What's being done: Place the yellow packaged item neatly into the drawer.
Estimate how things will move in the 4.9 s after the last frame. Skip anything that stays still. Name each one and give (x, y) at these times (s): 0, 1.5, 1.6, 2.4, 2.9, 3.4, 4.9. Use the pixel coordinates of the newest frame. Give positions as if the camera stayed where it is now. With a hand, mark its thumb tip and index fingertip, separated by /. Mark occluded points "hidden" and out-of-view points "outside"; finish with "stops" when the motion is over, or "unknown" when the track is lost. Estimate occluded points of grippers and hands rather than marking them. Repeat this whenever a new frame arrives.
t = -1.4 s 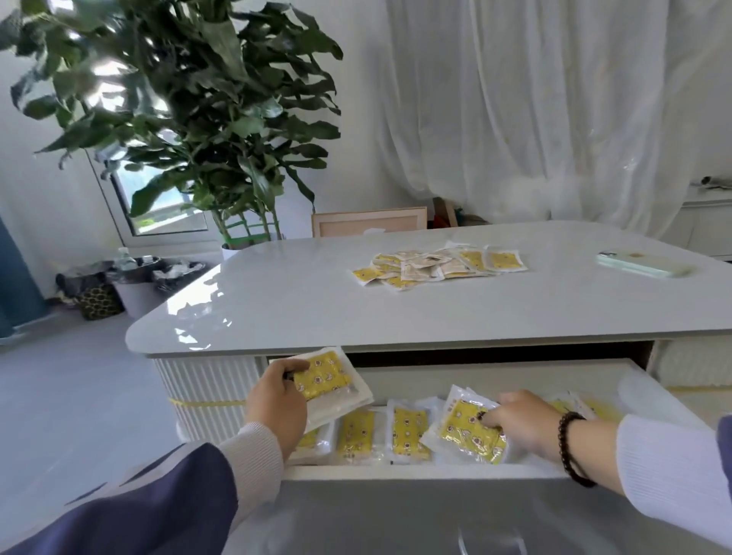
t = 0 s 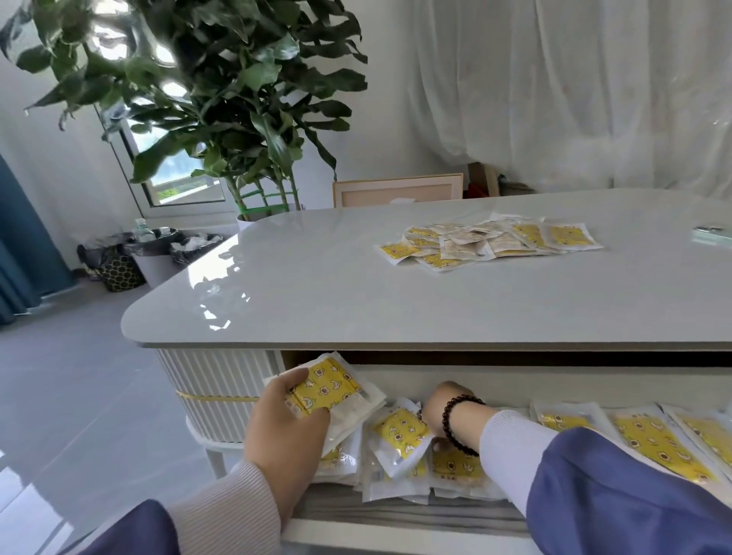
yellow packet: (400, 434) (377, 452) stops
yellow packet: (327, 392) (412, 405) (437, 406) (445, 426) (449, 438) (449, 428) (449, 428)
left hand: (323, 408)/(312, 363) (409, 441)/(398, 390) (424, 434)/(399, 383) (419, 398)/(421, 381) (424, 441)/(419, 403) (441, 412)/(435, 384) (437, 259)/(429, 264)
right hand: (429, 413)/(434, 411) (441, 413)/(439, 398) (467, 414)/(466, 398) unknown

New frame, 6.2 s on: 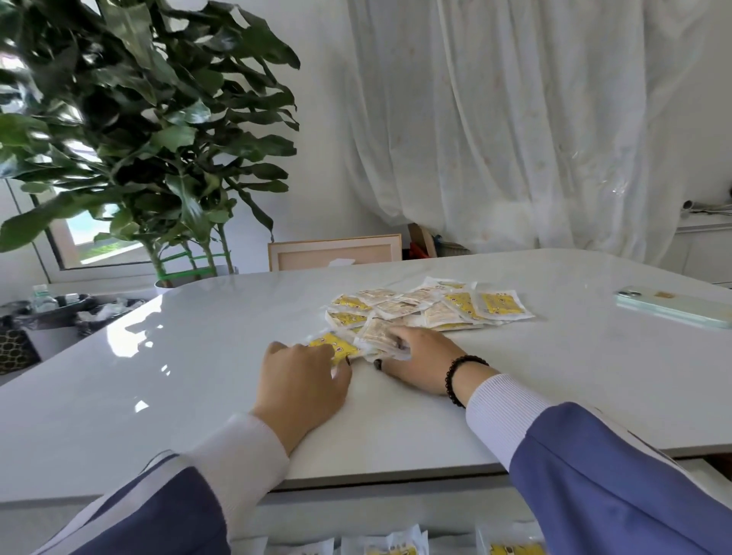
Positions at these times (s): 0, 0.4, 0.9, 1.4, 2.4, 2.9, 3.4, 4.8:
small stack of yellow packets: (334, 346) (326, 340) (323, 318) (340, 321) (300, 314) (320, 320) (322, 322) (314, 313)
yellow packet: (381, 339) (385, 331) (409, 311) (402, 320) hidden hidden hidden hidden
small stack of yellow packets: hidden hidden hidden hidden (440, 319) (442, 315) (425, 321) (385, 340)
left hand: (345, 350)/(327, 363) (339, 349)/(302, 347) (311, 326)/(309, 322) (306, 327)/(327, 305) (285, 327)/(294, 306) (318, 320)/(311, 314) (318, 321)/(313, 314) (311, 317)/(306, 308)
right hand: (377, 359)/(384, 343) (392, 341)/(399, 351) (450, 302)/(445, 293) (428, 325)/(413, 310) (366, 360)/(363, 351) (459, 329)/(460, 306) (435, 330)/(431, 334) (367, 363)/(407, 337)

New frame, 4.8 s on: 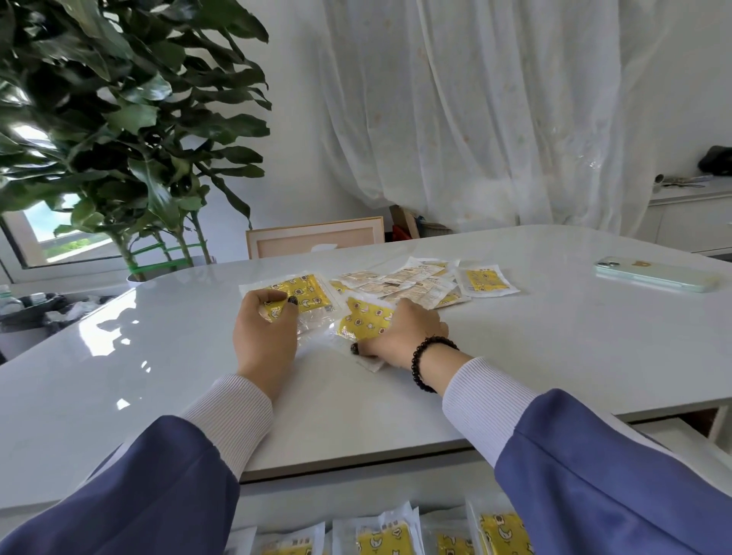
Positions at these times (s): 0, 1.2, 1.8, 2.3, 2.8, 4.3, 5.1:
small stack of yellow packets: (294, 296) (327, 309) (320, 333) (419, 520) outside outside outside
small stack of yellow packets: (369, 320) (373, 310) (413, 312) (607, 462) (722, 537) (683, 527) hidden
left hand: (291, 300)/(286, 292) (323, 316)/(327, 287) (323, 347)/(310, 315) (376, 521)/(397, 485) outside/(421, 552) outside/(442, 553) (496, 510)/(496, 498)
right hand: (352, 345)/(392, 316) (389, 308)/(380, 300) (419, 328)/(414, 285) (604, 433)/(563, 385) (708, 486)/outside (697, 538)/(667, 495) (621, 492)/(601, 488)

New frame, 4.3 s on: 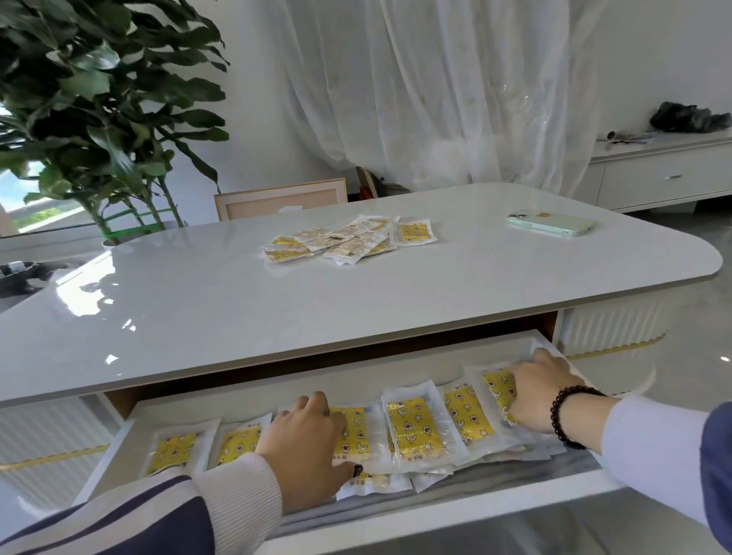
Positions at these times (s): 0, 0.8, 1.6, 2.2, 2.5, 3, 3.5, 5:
pile of yellow packets: (349, 240) (349, 240) (349, 240) (342, 241) (345, 243) (335, 270) (326, 299) (302, 311)
left hand: (362, 457)/(347, 420) (358, 372)/(367, 371) (300, 260)/(291, 240) (323, 241)/(309, 224) (327, 254)/(314, 238) (313, 294)/(304, 264) (295, 335)/(289, 291) (213, 288)/(248, 303)
right hand: (515, 398)/(509, 377) (448, 363)/(441, 364) (380, 258)/(366, 238) (349, 233)/(367, 219) (341, 252)/(361, 229) (338, 286)/(359, 251) (356, 292)/(373, 255) (347, 323)/(278, 308)

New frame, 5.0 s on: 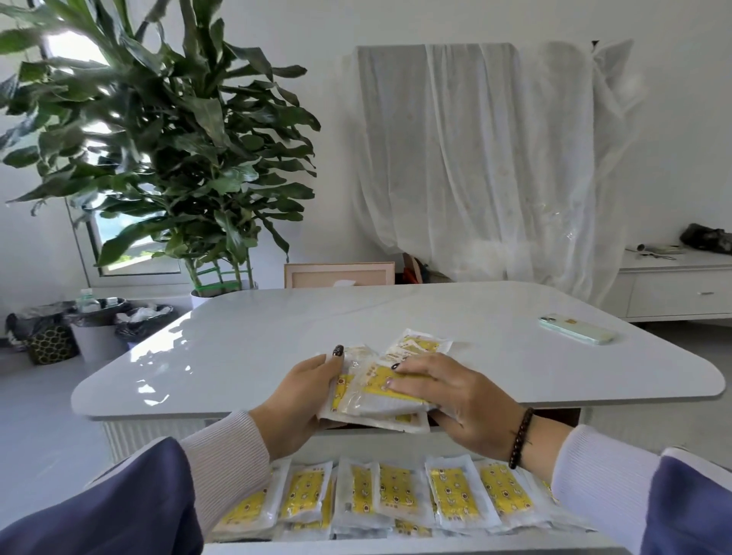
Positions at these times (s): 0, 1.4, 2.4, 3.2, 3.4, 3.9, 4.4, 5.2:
yellow packet bunch: (372, 391) (320, 383) (280, 355) (273, 355) (274, 355) (272, 354) (266, 397) (227, 399)
yellow packet bunch: hidden (411, 341) (369, 329) (337, 349) (339, 348) (356, 321) (358, 353) (257, 475)
left hand: (344, 358)/(359, 370) (309, 393)/(311, 381) (272, 361)/(269, 352) (269, 364)/(269, 357) (269, 365)/(267, 356) (269, 364)/(267, 356) (260, 409)/(260, 398) (226, 413)/(224, 399)
right hand: (429, 394)/(389, 378) (408, 369)/(398, 353) (388, 315)/(380, 310) (344, 362)/(356, 358) (352, 366)/(358, 356) (366, 325)/(372, 326) (368, 359)/(367, 348) (270, 461)/(276, 458)

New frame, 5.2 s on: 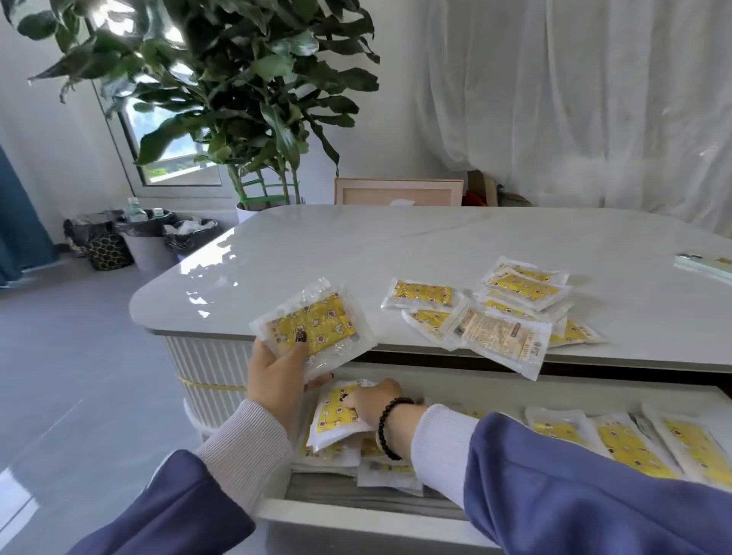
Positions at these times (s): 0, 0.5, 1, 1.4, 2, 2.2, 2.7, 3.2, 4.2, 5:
yellow packet bunch: (313, 327) (306, 326) (363, 360) (396, 411) (406, 415) (387, 419) (392, 412) stops
yellow packet bunch: (341, 411) (322, 419) (333, 435) (333, 435) (333, 435) (333, 435) (333, 435) (333, 435) hidden hidden
yellow packet: (423, 294) (423, 294) (423, 294) (423, 294) (423, 294) (423, 294) (423, 294) (423, 294) (448, 296) (429, 276)
yellow packet with printed back: (501, 338) (501, 338) (501, 338) (501, 338) (501, 338) (501, 338) (501, 338) (501, 338) (518, 327) (558, 280)
left hand: (307, 341)/(304, 325) (297, 340)/(289, 325) (348, 367)/(345, 350) (376, 398)/(376, 379) (339, 389)/(347, 379) (337, 402)/(348, 386) (350, 387)/(365, 375) (421, 336)/(435, 333) (450, 278)/(434, 283) (421, 286)/(420, 280)
right hand: (350, 395)/(356, 391) (323, 405)/(348, 407) (435, 399)/(431, 405) (421, 378)/(418, 387) (404, 415)/(427, 403) (381, 416)/(404, 395) (425, 411)/(431, 393) (522, 405)/(517, 397) (513, 351)/(505, 315) (552, 274)/(545, 277)

